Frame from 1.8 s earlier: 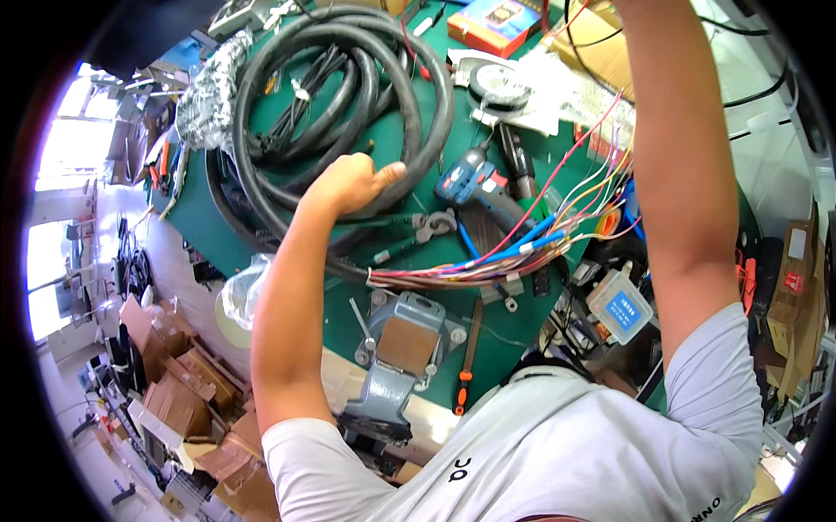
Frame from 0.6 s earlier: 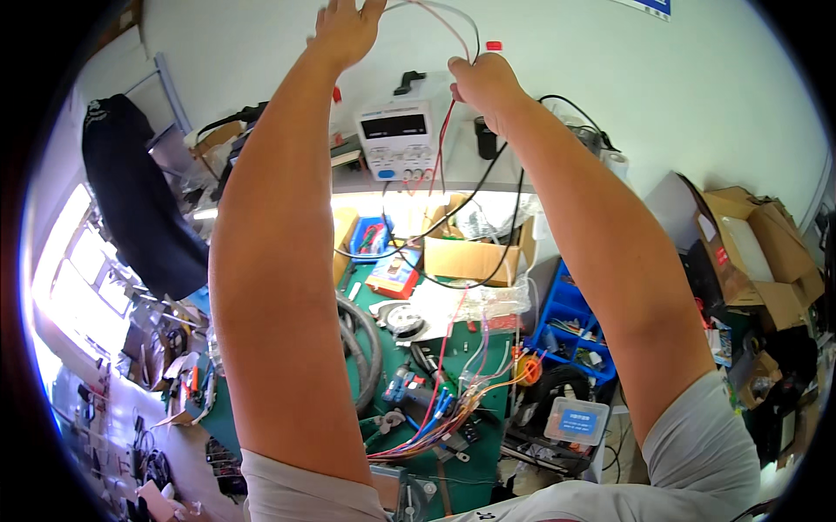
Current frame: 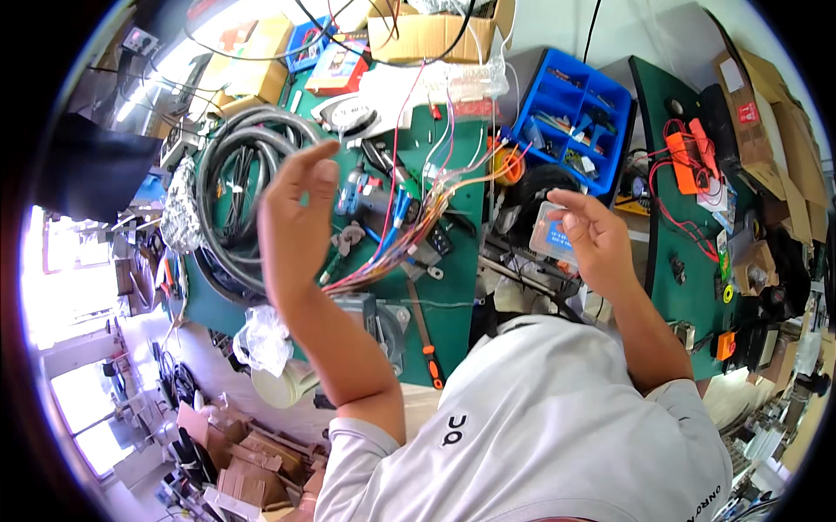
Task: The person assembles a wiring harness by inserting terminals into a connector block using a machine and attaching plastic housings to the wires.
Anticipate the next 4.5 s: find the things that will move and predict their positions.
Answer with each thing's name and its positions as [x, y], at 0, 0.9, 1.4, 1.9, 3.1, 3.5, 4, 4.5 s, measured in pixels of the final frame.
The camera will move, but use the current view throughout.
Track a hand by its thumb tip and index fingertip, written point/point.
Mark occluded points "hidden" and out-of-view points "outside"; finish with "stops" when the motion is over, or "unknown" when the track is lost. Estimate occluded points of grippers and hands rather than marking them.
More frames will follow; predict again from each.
thick black cable with multicolored wire ends: [376, 266] [380, 264] [368, 255] [332, 294] [674, 440] [679, 431] [664, 394] [649, 368]
left hand: [337, 158]/[327, 143] [412, 256]/[384, 241] [402, 238]/[384, 237] [399, 269]/[367, 258] [732, 434]/[706, 403] [725, 453]/[714, 407] [713, 409]/[702, 381] [684, 372]/[659, 362]
right hand: [566, 213]/[554, 194] [528, 288]/[522, 279] [526, 291]/[519, 284] [469, 309]/[457, 269] [617, 394]/[623, 400] [649, 404]/[653, 412] [615, 385]/[624, 376] [597, 369]/[632, 336]

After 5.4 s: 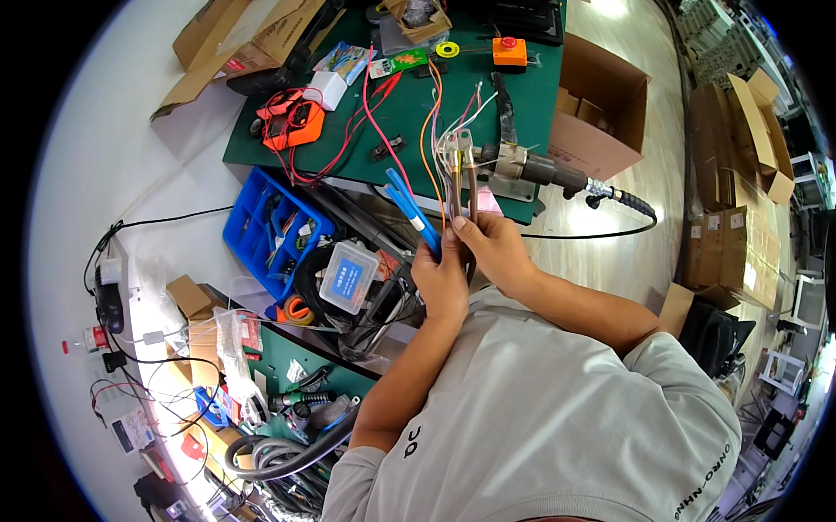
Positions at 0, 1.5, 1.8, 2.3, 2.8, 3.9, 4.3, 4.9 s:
thick black cable with multicolored wire ends: [447, 261] [443, 243] [416, 238] [422, 231] [431, 220] [433, 230] [434, 225] [422, 219]
left hand: [447, 228]/[456, 239] [446, 211]/[448, 221] [401, 181]/[410, 197] [422, 188]/[424, 208] [434, 198]/[409, 193] [459, 218]/[459, 232] [455, 211]/[455, 226] [425, 207]/[431, 208]
right hand: [454, 219]/[452, 238] [470, 215]/[476, 211] [461, 201]/[473, 200] [462, 205]/[475, 206] [461, 201]/[473, 204] [461, 194]/[465, 210] [461, 190]/[458, 198] [434, 182]/[435, 187]

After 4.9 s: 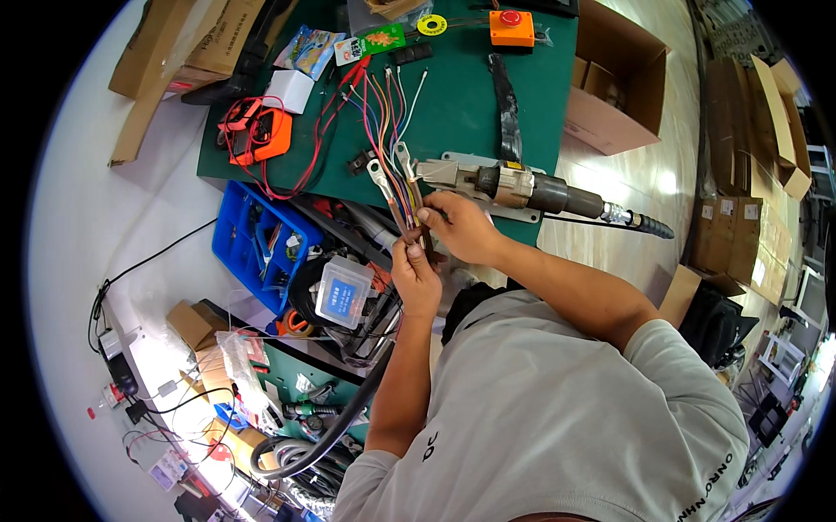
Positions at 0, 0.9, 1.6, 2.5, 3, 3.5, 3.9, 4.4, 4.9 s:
thick black cable with multicolored wire ends: [410, 254] [419, 262] [421, 260] [426, 246] [425, 244] [423, 244] [422, 252] [419, 259] [420, 261]
left hand: [413, 242]/[421, 234] [456, 239]/[446, 230] [445, 242]/[434, 236] [434, 229]/[430, 233] [435, 224]/[435, 229] [439, 214]/[438, 220] [444, 209]/[436, 216] [441, 215]/[433, 220] [442, 219]/[433, 225]
right hand: [421, 212]/[424, 213] [500, 139]/[485, 126] [459, 156]/[453, 160] [443, 168]/[445, 172] [440, 171]/[443, 176] [441, 161]/[451, 165] [449, 157]/[449, 159] [462, 164]/[455, 159] [455, 167]/[456, 159]

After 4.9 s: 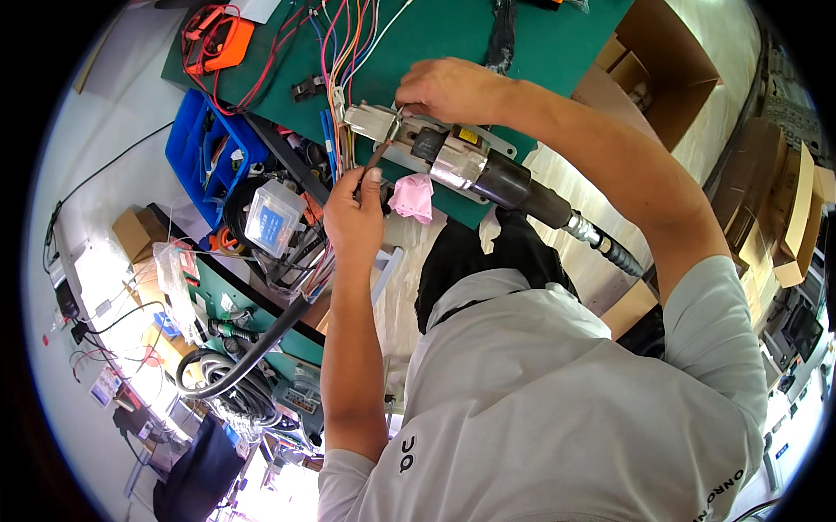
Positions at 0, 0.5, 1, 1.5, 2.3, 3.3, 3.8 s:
right hand: [409, 115]/[413, 106] [407, 114]/[410, 108] [427, 111]/[422, 107] [430, 105]/[427, 102] [418, 109]/[413, 105] [421, 104]/[418, 101] [411, 108]/[412, 103]

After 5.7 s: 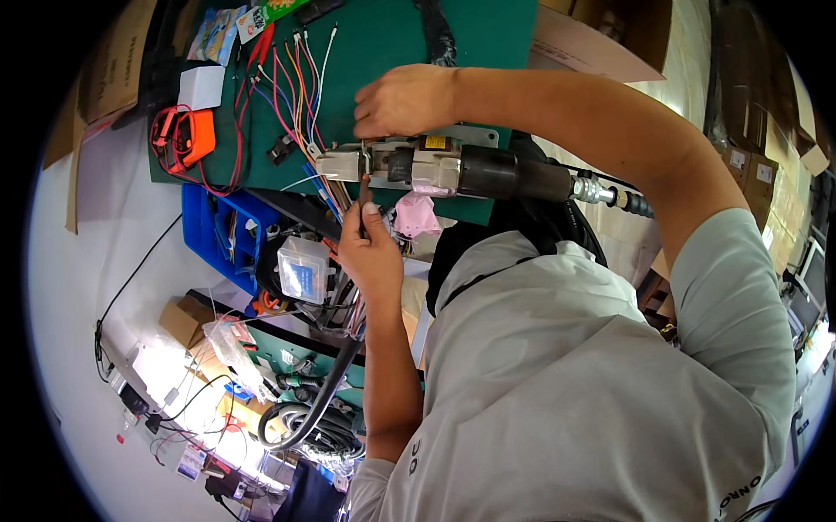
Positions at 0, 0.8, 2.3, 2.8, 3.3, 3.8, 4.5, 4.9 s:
left hand: [370, 204]/[369, 198] [368, 201]/[367, 196] [382, 218]/[375, 211] [383, 206]/[376, 202] stops
right hand: [380, 138]/[381, 130] [374, 134]/[373, 128] [394, 139]/[382, 136] [397, 131]/[377, 129] [386, 136]/[374, 131] [393, 129]/[386, 128] [394, 129]/[385, 130] [389, 137]/[378, 130]

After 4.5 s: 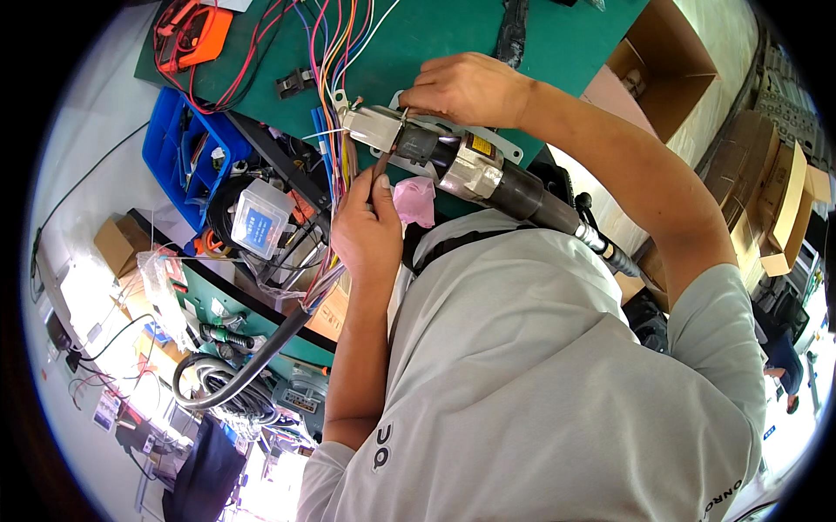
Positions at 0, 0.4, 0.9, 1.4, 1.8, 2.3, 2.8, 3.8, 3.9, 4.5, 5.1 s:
thick black cable with multicolored wire ends: [345, 224] [344, 224] [345, 224] [346, 223] [344, 226] [343, 223] [343, 226] [340, 226] [340, 230] [346, 240] [338, 268]
left hand: [380, 181]/[374, 171] [379, 182]/[377, 169] [381, 182]/[375, 172] [378, 183]/[371, 170] [380, 182]/[374, 171] [382, 178]/[375, 170] [382, 179]/[374, 170] [384, 185]/[374, 177] [386, 187]/[377, 178] [396, 203]/[385, 192] [374, 237]/[363, 221]
right hand: [428, 109]/[419, 107] [420, 115]/[412, 104] [425, 114]/[415, 105] [431, 113]/[417, 112] [424, 114]/[412, 106] [428, 108]/[417, 106] [427, 109]/[421, 106] [428, 116]/[425, 109] [431, 117]/[428, 111] [428, 132]/[426, 126] [384, 168]/[371, 160]

